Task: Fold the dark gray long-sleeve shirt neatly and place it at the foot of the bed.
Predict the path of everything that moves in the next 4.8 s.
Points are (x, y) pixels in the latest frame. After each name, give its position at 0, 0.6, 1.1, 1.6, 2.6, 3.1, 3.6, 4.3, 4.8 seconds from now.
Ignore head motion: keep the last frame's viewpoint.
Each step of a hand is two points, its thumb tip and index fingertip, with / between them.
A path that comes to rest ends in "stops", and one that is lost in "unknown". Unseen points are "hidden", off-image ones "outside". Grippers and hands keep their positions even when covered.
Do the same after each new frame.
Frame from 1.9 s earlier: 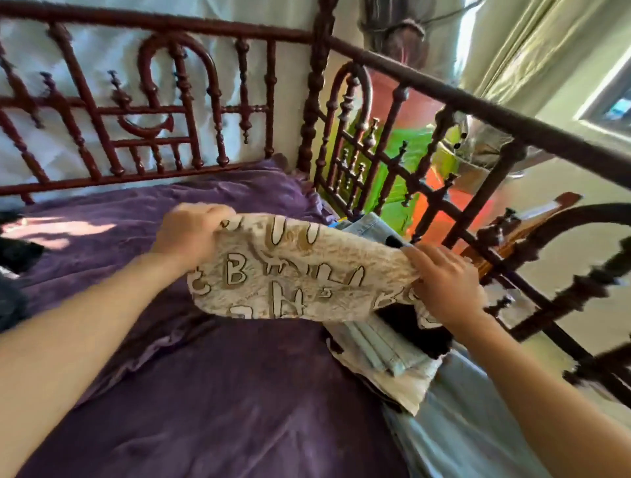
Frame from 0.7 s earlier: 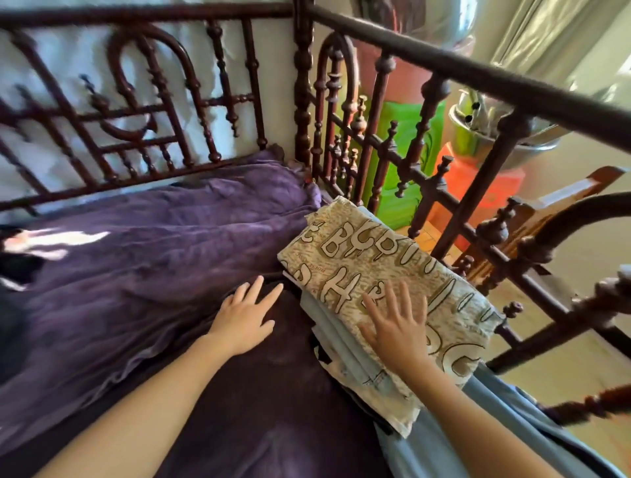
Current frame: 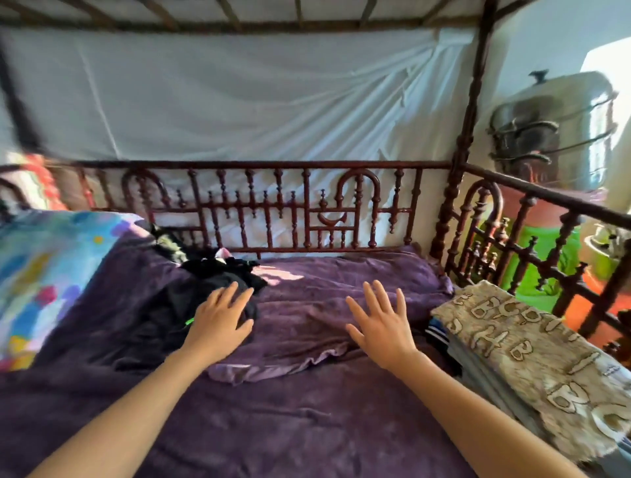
dark gray long-sleeve shirt: (177, 315) (177, 315) (177, 315) (177, 315) (177, 315) (193, 330) (170, 349) (109, 402) outside
left hand: (254, 311)/(251, 278) (23, 334)/(24, 314) (48, 357)/(52, 343) (63, 340)/(70, 330) (177, 338)/(178, 329) (169, 361)/(171, 363) unknown
right hand: (352, 337)/(360, 329) (179, 318)/(179, 285) (187, 370)/(182, 339) (139, 343)/(157, 340) (193, 382)/(192, 356) (189, 374)/(191, 353) unknown

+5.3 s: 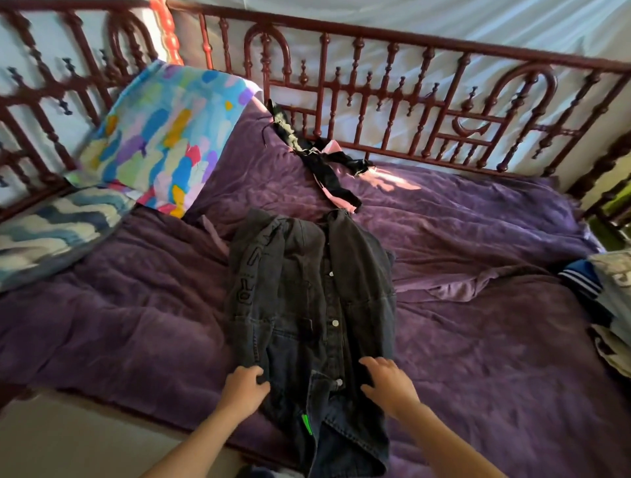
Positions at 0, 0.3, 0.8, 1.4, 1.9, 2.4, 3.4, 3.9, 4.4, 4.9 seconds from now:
dark gray long-sleeve shirt: (314, 320) (302, 297) (298, 286) (310, 279) (332, 273) (337, 283) (350, 290) (343, 300) (338, 302) (341, 312)
left hand: (267, 378)/(261, 368) (239, 302)/(232, 294) (243, 280)/(224, 272) (273, 276)/(257, 266) (328, 277)/(318, 261) (360, 312)/(350, 292) (399, 374)/(399, 361) (271, 379)/(251, 376) (254, 377)/(236, 368) (314, 425)/(305, 425)
right hand: (361, 380)/(357, 352) (327, 307)/(329, 289) (335, 287)/(344, 271) (356, 282)/(380, 264) (475, 292)/(478, 301) (442, 305)/(462, 311) (465, 359)/(471, 368) (373, 397)/(388, 407) (397, 450)/(394, 450) (378, 428)/(376, 420)

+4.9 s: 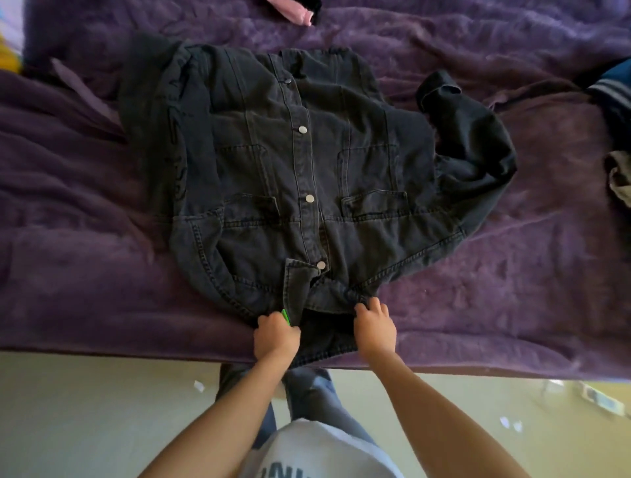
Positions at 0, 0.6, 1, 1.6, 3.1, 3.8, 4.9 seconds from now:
dark gray long-sleeve shirt: (306, 192) (317, 175) (316, 190) (316, 190) (308, 187) (318, 166) (325, 157)
left hand: (291, 324)/(281, 324) (254, 276)/(256, 270) (284, 288)/(263, 282) (351, 282)/(371, 246) (325, 252)/(305, 217) (358, 213)/(343, 181) (361, 209)/(345, 180)
right hand: (362, 313)/(359, 303) (424, 279)/(404, 254) (388, 269)/(379, 286) (400, 264)/(390, 274) (445, 201)/(452, 200) (522, 183)/(530, 180) outside

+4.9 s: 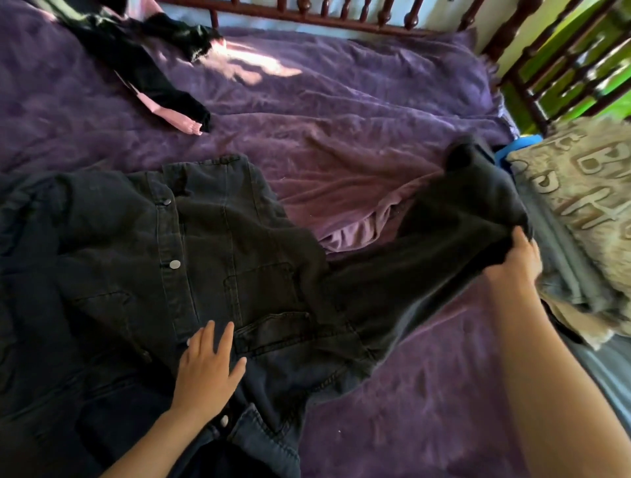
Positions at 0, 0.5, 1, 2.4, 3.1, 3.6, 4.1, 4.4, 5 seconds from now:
dark gray long-sleeve shirt: (187, 310) (184, 324) (170, 320) (82, 293) (166, 319) (159, 333) (150, 333) (169, 325) (173, 327)
left hand: (246, 355)/(227, 317) (218, 371)/(197, 332) (92, 390)/(74, 369) outside (57, 405)/(11, 369) outside (45, 298)/(43, 312) (97, 318)/(84, 278) outside
right hand: (510, 227)/(511, 223) (446, 210)/(465, 207) (225, 359)/(246, 344) outside (238, 315)/(243, 310) (295, 308)/(295, 290) (266, 259)/(287, 243) (247, 301)/(246, 269) (359, 410)/(295, 359)

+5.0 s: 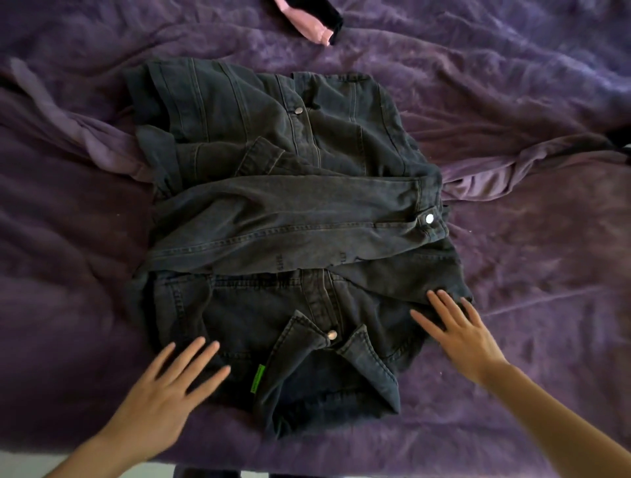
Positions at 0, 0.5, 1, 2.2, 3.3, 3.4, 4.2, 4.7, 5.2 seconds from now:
dark gray long-sleeve shirt: (301, 237) (303, 243) (295, 185) (300, 162) (293, 180) (295, 190) (284, 209) (284, 160) (275, 155)
left hand: (181, 394)/(225, 356) (180, 402)/(206, 363) (141, 165)/(151, 162) (232, 85)/(215, 62) (169, 267)/(220, 224) (151, 283)/(213, 237) (140, 234)/(160, 226) (228, 112)/(203, 75) (247, 230)/(244, 144)
right hand: (464, 359)/(414, 295) (410, 380)/(400, 327) (450, 190)/(440, 178) (373, 120)/(389, 93) (422, 276)/(398, 249) (445, 293)/(413, 257) (424, 220)/(396, 207) (349, 114)/(360, 112) (324, 214)/(327, 149)

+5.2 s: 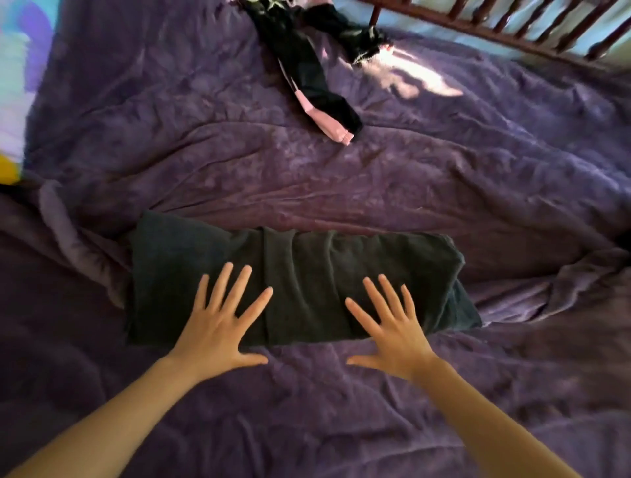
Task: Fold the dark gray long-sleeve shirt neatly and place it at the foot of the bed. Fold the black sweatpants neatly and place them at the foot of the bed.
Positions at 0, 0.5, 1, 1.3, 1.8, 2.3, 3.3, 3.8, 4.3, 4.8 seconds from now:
dark gray long-sleeve shirt: (298, 286) (307, 275) (402, 303) (622, 436) outside outside outside outside hidden hidden
left hand: (265, 364)/(269, 278) (176, 322)/(218, 269) (173, 277)/(243, 221) (318, 274)/(436, 237) outside outside outside outside/(563, 200) (173, 203)/(155, 188) (219, 181)/(208, 178)
right hand: (343, 346)/(349, 283) (407, 310)/(389, 293) (621, 386)/(571, 316) outside unknown

